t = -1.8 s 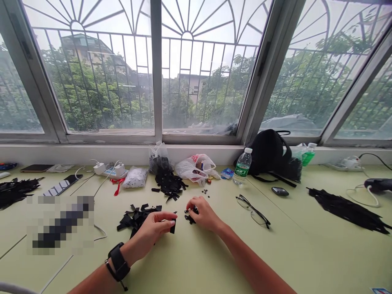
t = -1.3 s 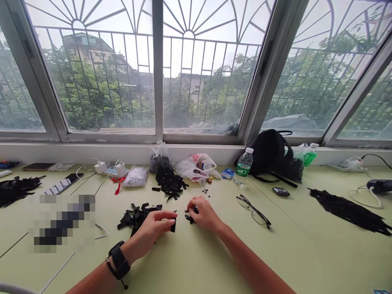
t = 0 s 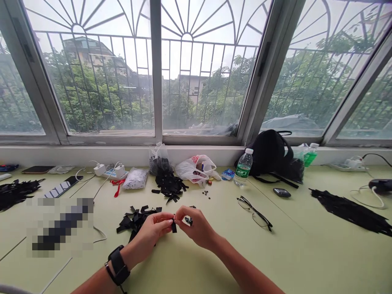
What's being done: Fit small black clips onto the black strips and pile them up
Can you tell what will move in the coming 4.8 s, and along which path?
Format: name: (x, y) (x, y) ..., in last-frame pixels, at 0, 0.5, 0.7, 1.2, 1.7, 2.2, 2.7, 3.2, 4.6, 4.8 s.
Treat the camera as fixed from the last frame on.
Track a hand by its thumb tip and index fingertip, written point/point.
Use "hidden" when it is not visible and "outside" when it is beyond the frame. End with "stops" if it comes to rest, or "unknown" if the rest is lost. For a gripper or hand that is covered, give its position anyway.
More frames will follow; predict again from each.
left hand: (175, 221)/(176, 217) (174, 220)/(173, 216) (175, 222)/(175, 215) (176, 225)/(174, 221) (174, 222)/(175, 218) (175, 221)/(177, 217) (177, 220)/(178, 224) (178, 220)/(180, 227) (162, 217)/(165, 209) (161, 217)/(161, 210)
right hand: (178, 221)/(178, 222) (179, 224)/(176, 226) (178, 223)/(177, 221) (176, 227)/(180, 215) (197, 196)/(197, 198) (193, 209)/(192, 210) (185, 210)/(186, 214) (181, 212)/(186, 217) (188, 211)/(185, 209) (188, 214)/(184, 212)

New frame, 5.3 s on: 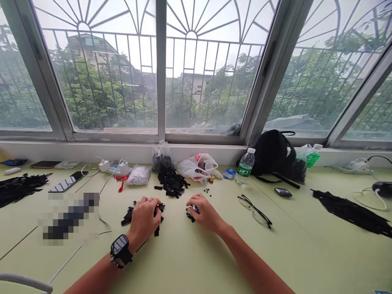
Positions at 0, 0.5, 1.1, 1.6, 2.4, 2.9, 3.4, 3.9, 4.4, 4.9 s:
black fabric strip: hidden (155, 209) (158, 208) (163, 212) (170, 214) (172, 214) (174, 225) (176, 228) (178, 228) (182, 229)
left hand: (158, 209)/(161, 209) (162, 203)/(164, 205) (161, 198)/(161, 196) (167, 206)/(165, 198) (174, 211)/(172, 203) (178, 217)/(177, 210) (173, 226)/(181, 227) (174, 228)/(183, 232) (173, 231)/(182, 234) (179, 229)/(191, 232)
right hand: (190, 210)/(186, 210) (190, 213)/(186, 217) (190, 211)/(187, 215) (183, 218)/(176, 216) (181, 211)/(177, 212) (180, 216)/(181, 220) (187, 222)/(190, 226) (188, 225)/(190, 228) (188, 220)/(187, 222) (193, 213)/(191, 216)

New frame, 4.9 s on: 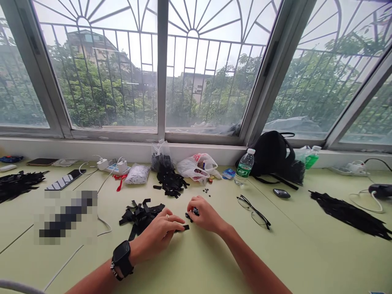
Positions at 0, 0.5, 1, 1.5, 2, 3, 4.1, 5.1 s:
black fabric strip: (181, 229) (174, 236) stops
left hand: (177, 229)/(189, 232) (174, 231)/(185, 228) (178, 232)/(186, 229) (178, 233)/(185, 223) stops
right hand: (192, 213)/(190, 216) (192, 214)/(190, 216) (192, 214)/(190, 216) (190, 214)/(190, 215) (190, 215)/(190, 216) (188, 215)/(189, 215) (188, 218)/(187, 218) (187, 220)/(188, 220)

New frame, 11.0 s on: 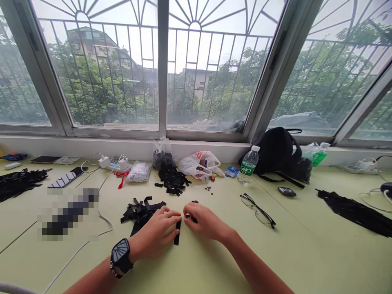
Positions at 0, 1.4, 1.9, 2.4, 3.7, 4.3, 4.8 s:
right hand: (189, 220)/(188, 220) (189, 220)/(187, 220) (192, 218)/(190, 220) (192, 216)/(190, 218) (192, 214)/(189, 215) (191, 213)/(192, 214) (194, 210)/(193, 212)

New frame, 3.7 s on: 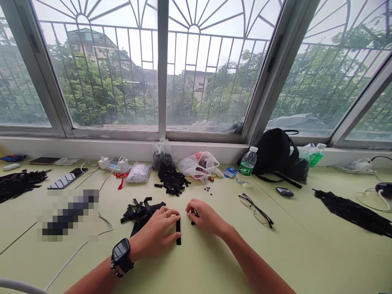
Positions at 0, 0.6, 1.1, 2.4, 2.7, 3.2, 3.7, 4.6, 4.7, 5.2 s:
black fabric strip: (179, 232) (179, 232) (178, 232) (179, 232) (179, 232) (179, 233) (179, 231) (164, 222) (164, 223) (170, 219)
left hand: (180, 236)/(185, 222) (180, 236)/(185, 222) (180, 236)/(185, 222) (179, 236)/(183, 221) (179, 237)/(182, 223) (181, 238)/(181, 225) (179, 234)/(183, 222) (173, 209)/(176, 206) (173, 209)/(175, 205) (170, 204)/(171, 207)
right hand: (192, 215)/(189, 216) (190, 214)/(191, 214) (194, 211)/(192, 213) (182, 222)/(182, 223) (182, 223)/(180, 221) (179, 224)/(175, 214) (181, 221)/(176, 219) (168, 235)/(169, 208) (166, 235)/(169, 206) (177, 213)/(179, 213)

